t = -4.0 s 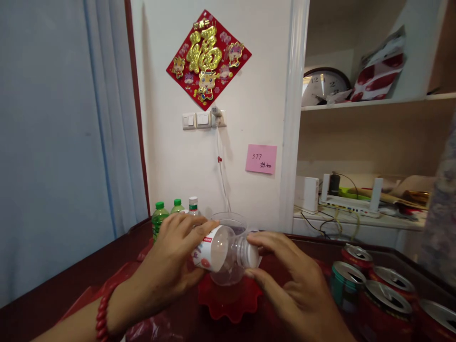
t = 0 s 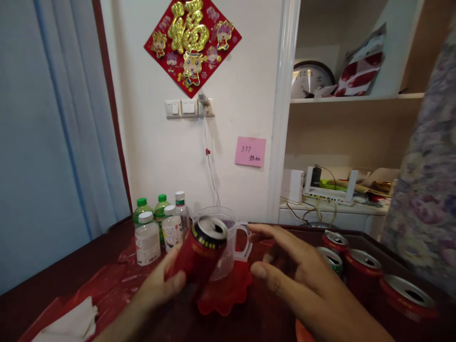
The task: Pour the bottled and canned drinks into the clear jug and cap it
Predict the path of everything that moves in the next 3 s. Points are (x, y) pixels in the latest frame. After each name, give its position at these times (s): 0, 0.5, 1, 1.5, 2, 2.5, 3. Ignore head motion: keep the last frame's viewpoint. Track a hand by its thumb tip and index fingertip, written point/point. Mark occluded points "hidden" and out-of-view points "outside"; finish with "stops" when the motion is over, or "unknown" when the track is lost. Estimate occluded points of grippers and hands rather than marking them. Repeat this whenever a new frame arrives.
red can with black rim: (198, 255) (193, 210) (206, 209) (214, 211) (217, 212) stops
left hand: (178, 270)/(194, 238) (193, 211)/(181, 194) (206, 207)/(197, 189) (213, 210)/(205, 191) (219, 214)/(211, 190) stops
right hand: (251, 262)/(247, 228) (262, 254)/(252, 232) (272, 249)/(259, 231) (275, 248)/(261, 229) (275, 248)/(263, 229) (272, 248)/(259, 232) (270, 248)/(258, 230)

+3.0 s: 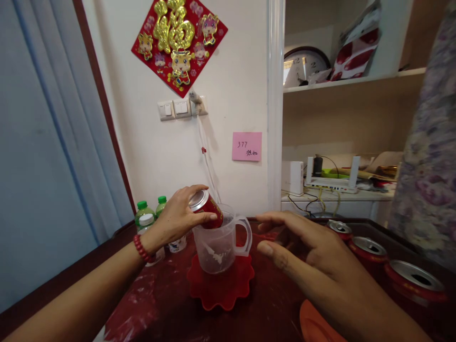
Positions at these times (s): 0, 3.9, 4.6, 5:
red can with black rim: (207, 209) (122, 245) stops
green can: hidden hidden (182, 208) (194, 208)
right hand: (260, 241)/(249, 224) (226, 294)/(215, 241) (241, 259)/(234, 225) (246, 253)/(238, 222)

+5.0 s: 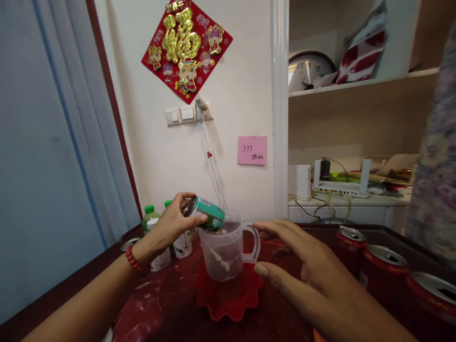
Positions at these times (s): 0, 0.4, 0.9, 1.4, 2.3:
green can: (204, 214) (210, 213) (214, 213) (214, 213) (202, 214)
left hand: (206, 214)/(195, 196) (216, 212)/(202, 189) (221, 213)/(206, 188) (222, 214)/(207, 188) (202, 222)/(187, 195)

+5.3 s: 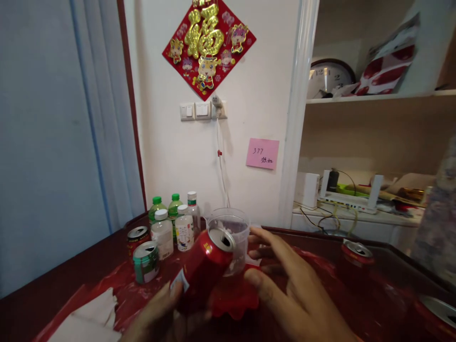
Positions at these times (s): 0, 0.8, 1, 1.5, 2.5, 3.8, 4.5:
red can with white barcode: (204, 268) (210, 208) (213, 207) (218, 208) (224, 212) (230, 214) (231, 215)
left hand: (188, 277)/(214, 263) (200, 197)/(197, 203) (204, 197)/(199, 203) (209, 198)/(202, 201) (222, 202)/(212, 202) (230, 207)/(217, 207) (232, 210)/(218, 209)
right hand: (248, 268)/(248, 229) (292, 236)/(283, 220) (295, 236)/(286, 220) (300, 235)/(290, 219) (304, 236)/(292, 219) stops

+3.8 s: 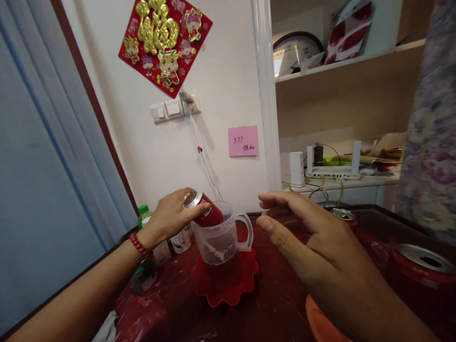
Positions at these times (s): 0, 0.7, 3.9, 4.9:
red can with white barcode: (204, 209) (204, 210) (168, 253) (163, 261)
tall red can with yellow lettering: (419, 278) (419, 278) (405, 274) (205, 286)
left hand: (208, 203)/(198, 204) (211, 205)/(199, 207) (177, 239)/(177, 220) (184, 329)/(204, 261)
right hand: (260, 214)/(256, 200) (261, 217)/(255, 203) (385, 251)/(395, 248) (228, 254)/(225, 232)

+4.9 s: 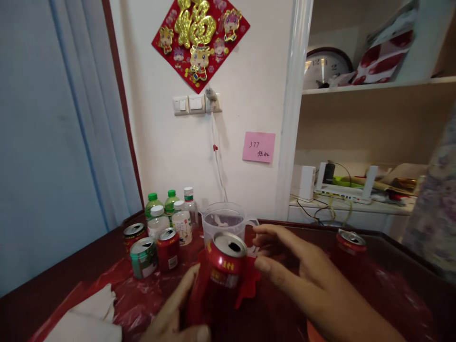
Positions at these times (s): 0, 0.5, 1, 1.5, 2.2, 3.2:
tall red can with yellow lettering: (217, 283) (200, 212) (207, 203) (214, 204) (217, 203) (225, 202)
left hand: (202, 322)/(216, 258) (192, 216)/(190, 205) (198, 196)/(191, 193) (206, 195)/(200, 189) (213, 195)/(208, 182) (223, 198)/(215, 181)
right hand: (253, 256)/(248, 234) (276, 242)/(266, 225) (280, 241)/(270, 221) (284, 241)/(275, 220) (286, 242)/(277, 222) (288, 240)/(277, 221)

